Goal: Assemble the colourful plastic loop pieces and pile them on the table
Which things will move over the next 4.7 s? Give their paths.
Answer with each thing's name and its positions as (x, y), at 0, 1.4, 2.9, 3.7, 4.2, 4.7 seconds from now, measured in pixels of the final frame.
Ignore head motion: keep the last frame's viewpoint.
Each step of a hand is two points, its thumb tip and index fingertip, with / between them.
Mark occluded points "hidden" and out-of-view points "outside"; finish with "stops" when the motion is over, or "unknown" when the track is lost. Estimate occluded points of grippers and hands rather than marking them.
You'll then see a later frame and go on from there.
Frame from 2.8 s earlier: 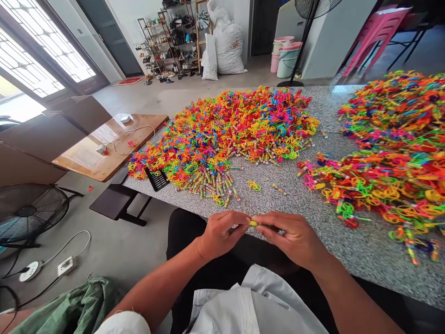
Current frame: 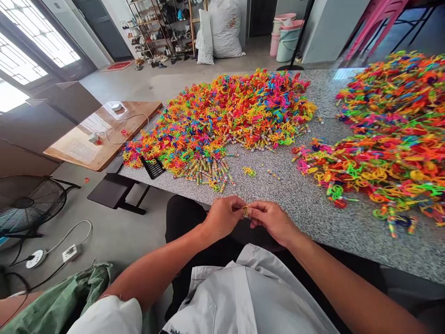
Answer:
right hand: (246, 210)/(244, 212) (248, 203)/(248, 210) (249, 206)/(250, 208) (251, 206)/(250, 209) stops

